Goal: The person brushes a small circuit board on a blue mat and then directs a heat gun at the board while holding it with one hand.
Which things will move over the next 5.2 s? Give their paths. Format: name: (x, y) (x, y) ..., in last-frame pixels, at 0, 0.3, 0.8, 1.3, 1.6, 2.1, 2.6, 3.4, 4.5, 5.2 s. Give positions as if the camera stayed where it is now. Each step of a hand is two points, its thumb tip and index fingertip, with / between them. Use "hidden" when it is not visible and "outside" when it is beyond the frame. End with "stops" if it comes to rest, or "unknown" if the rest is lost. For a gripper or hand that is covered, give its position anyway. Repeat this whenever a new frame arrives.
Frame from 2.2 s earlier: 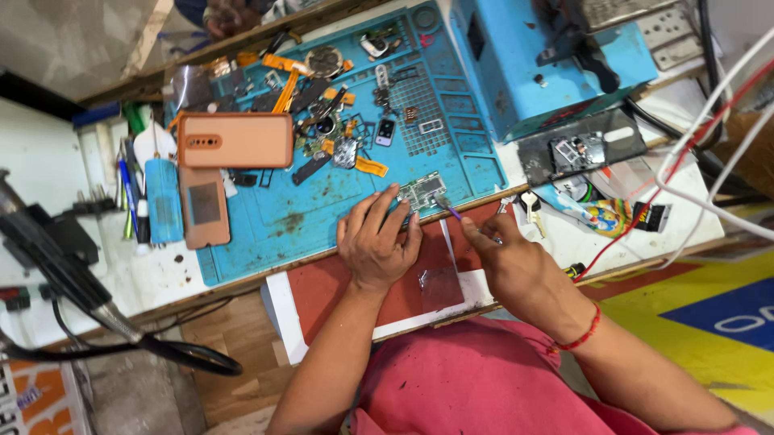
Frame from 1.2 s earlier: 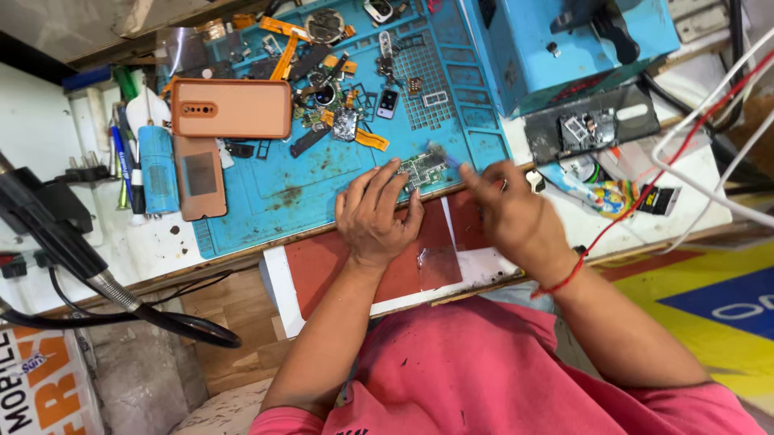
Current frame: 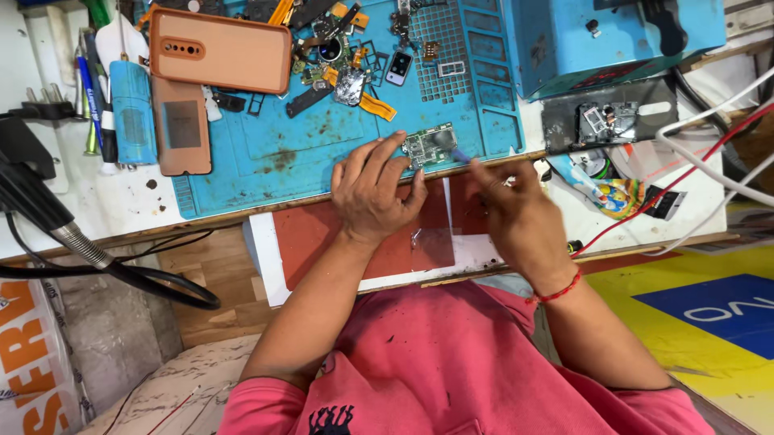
purple-handled cleaning brush: (461, 156) (464, 145) (457, 146) (449, 157) (430, 169) (442, 167) (440, 158) (468, 141) (448, 170) (465, 162)
left hand: (420, 167)/(405, 161) (420, 167)/(407, 162) (423, 170)/(408, 166) (425, 172)/(413, 164) (428, 173)/(413, 167) stops
right hand: (490, 198)/(472, 164) (500, 194)/(477, 156) (493, 191)/(469, 156) (484, 194)/(455, 160) (467, 215)/(441, 177) (481, 210)/(453, 177) (473, 203)/(450, 165) (497, 187)/(476, 148) (490, 222)/(457, 176) (488, 215)/(471, 164)

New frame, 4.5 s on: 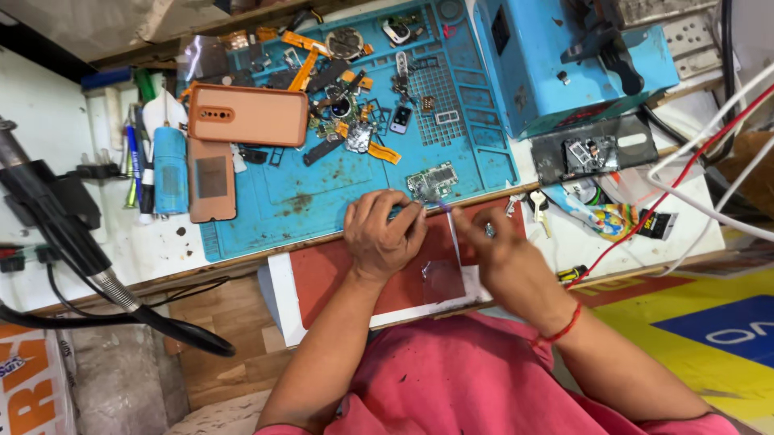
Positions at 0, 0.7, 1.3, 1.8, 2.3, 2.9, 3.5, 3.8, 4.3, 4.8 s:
purple-handled cleaning brush: (445, 205) (460, 198) (452, 198) (438, 195) (451, 186) (465, 179) (446, 194) (450, 187) (450, 187) (442, 203)
left hand: (422, 208)/(418, 205) (421, 208)/(418, 207) (423, 205)/(419, 202) (424, 207)/(420, 204) (421, 208)/(418, 204) (429, 206)/(412, 187) (427, 202)/(412, 159) (421, 197)/(408, 156) (321, 95)/(313, 95) (428, 212)/(408, 174)
right hand: (488, 251)/(453, 211) (485, 245)/(466, 199) (494, 239)/(461, 204) (475, 232)/(447, 200) (483, 223)/(461, 192) (495, 221)/(475, 187) (476, 233)/(450, 199) (479, 224)/(455, 193) (477, 226)/(459, 197) (479, 242)/(452, 212)

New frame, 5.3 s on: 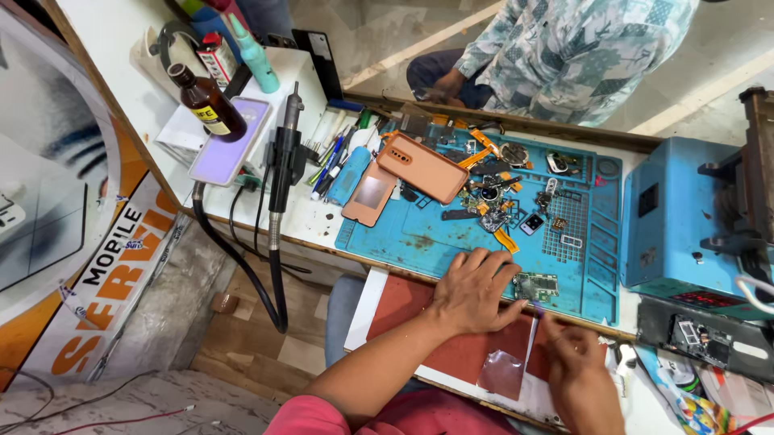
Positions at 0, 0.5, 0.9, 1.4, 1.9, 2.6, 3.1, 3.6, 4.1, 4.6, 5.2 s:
purple-handled cleaning brush: (538, 307) (542, 307) (560, 296) (562, 302) (562, 325) (559, 334) (549, 312) (538, 307) (564, 307) (566, 301) (561, 296)
small green circuit board: (535, 286) (540, 284) (539, 288) (536, 286) (539, 288) (535, 302) (541, 290) (545, 286) stops
left hand: (523, 303)/(516, 269) (532, 303)/(519, 270) (531, 304)/(520, 274) (528, 302)/(516, 273) (530, 304)/(520, 271) (528, 313)/(518, 282) (535, 303)/(522, 271) (532, 308)/(521, 275) (532, 309)/(523, 278) (521, 321)/(514, 273) (222, 285)/(262, 234)
right hand: (557, 354)/(547, 318) (572, 353)/(557, 315) (573, 351)/(560, 312) (582, 350)/(567, 312) (580, 374)/(570, 331) (569, 372)/(562, 340) (586, 353)/(569, 313) (567, 347)/(552, 309) (588, 353)/(575, 315) (583, 339)/(574, 306) (577, 337)/(568, 308)

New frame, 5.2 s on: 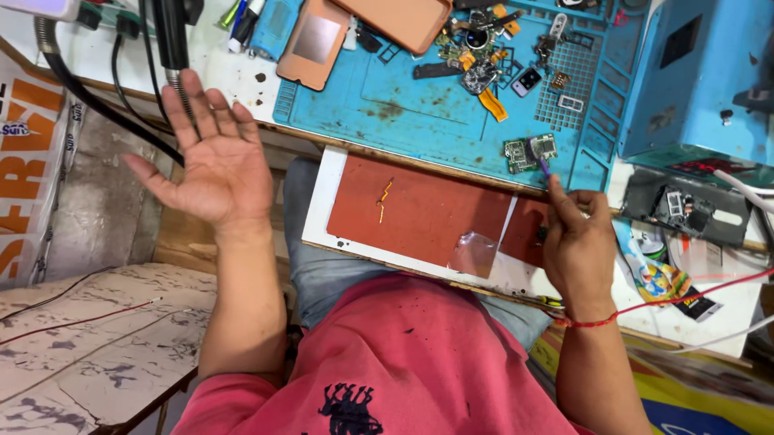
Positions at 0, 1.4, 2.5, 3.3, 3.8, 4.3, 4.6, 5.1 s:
purple-handled cleaning brush: (545, 167) (546, 170) (551, 164) (552, 160) (543, 179) (553, 142) (555, 135) (543, 176)
small green circuit board: (530, 152) (530, 152) (537, 147) (535, 145) (536, 145) (532, 149) (536, 142) (540, 139)
left hand: (122, 159)/(164, 86) (292, 135)/(326, 119) (509, 183)/(524, 155) (504, 183)/(522, 162) (505, 185)/(521, 164) (508, 186)/(521, 166) (507, 185)/(522, 163) (509, 178)/(525, 155)
right hand: (555, 210)/(551, 179) (556, 215)/(550, 181) (561, 206)/(562, 167) (558, 213)/(551, 170) (555, 236)/(552, 189) (554, 191)/(555, 159) (553, 193)/(556, 154) (556, 224)/(550, 180)

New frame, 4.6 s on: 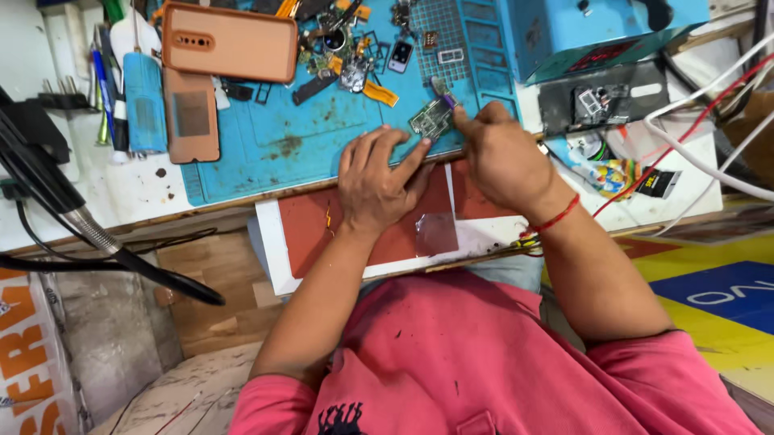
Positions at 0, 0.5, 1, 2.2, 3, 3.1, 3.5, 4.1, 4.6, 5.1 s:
purple-handled cleaning brush: (449, 101) (453, 147) (434, 122) (458, 109) (457, 127) (458, 137) (460, 146) (470, 126) (472, 127) (467, 139)
small green circuit board: (433, 117) (433, 115) (430, 115) (428, 122) (423, 143) (423, 143) (423, 143) (439, 127) (434, 134) (433, 133)
left hand: (427, 168)/(428, 144) (426, 162)/(427, 137) (423, 166)/(425, 144) (423, 169)/(424, 146) outside outside outside (442, 154)/(415, 120) (433, 160)/(410, 126) (428, 162)/(411, 144)
right hand: (474, 154)/(458, 118) (486, 184)/(461, 147) (467, 170)/(452, 138) (482, 163)/(462, 131) (482, 169)/(465, 149) (484, 174)/(467, 155) (489, 177)/(475, 162) (493, 169)/(473, 142) (499, 178)/(474, 144) (502, 187)/(476, 154)

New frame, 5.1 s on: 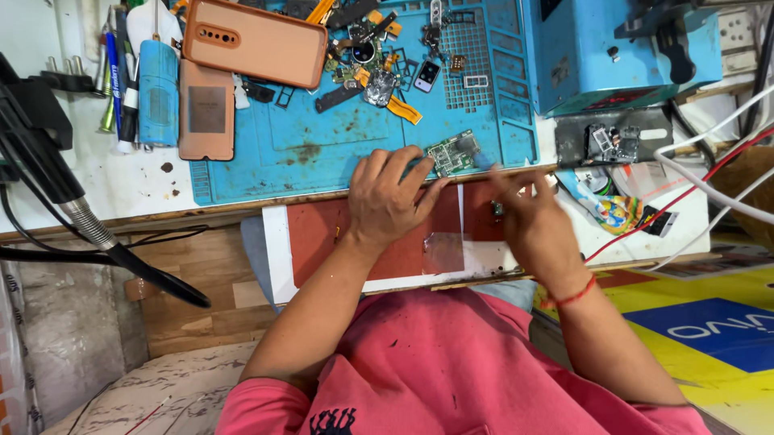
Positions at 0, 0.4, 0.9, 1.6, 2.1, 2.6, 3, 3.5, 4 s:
purple-handled cleaning brush: (483, 161) (484, 165) (491, 162) (478, 152) (481, 153) (477, 179) (477, 160) (468, 144) (485, 165)
left hand: (444, 180)/(429, 161) (440, 181)/(429, 162) (442, 182)/(432, 164) (437, 180)/(435, 176) (430, 181)/(441, 179) (430, 182)/(441, 177) (430, 177)/(441, 174) (434, 174)/(442, 168) (433, 177)/(442, 175)
right hand: (512, 210)/(490, 176) (510, 221)/(486, 184) (508, 213)/(489, 181) (500, 214)/(480, 171) (505, 213)/(488, 177) (496, 221)/(481, 185) (490, 206)/(480, 173) (483, 192)/(475, 161) (507, 213)/(487, 174)

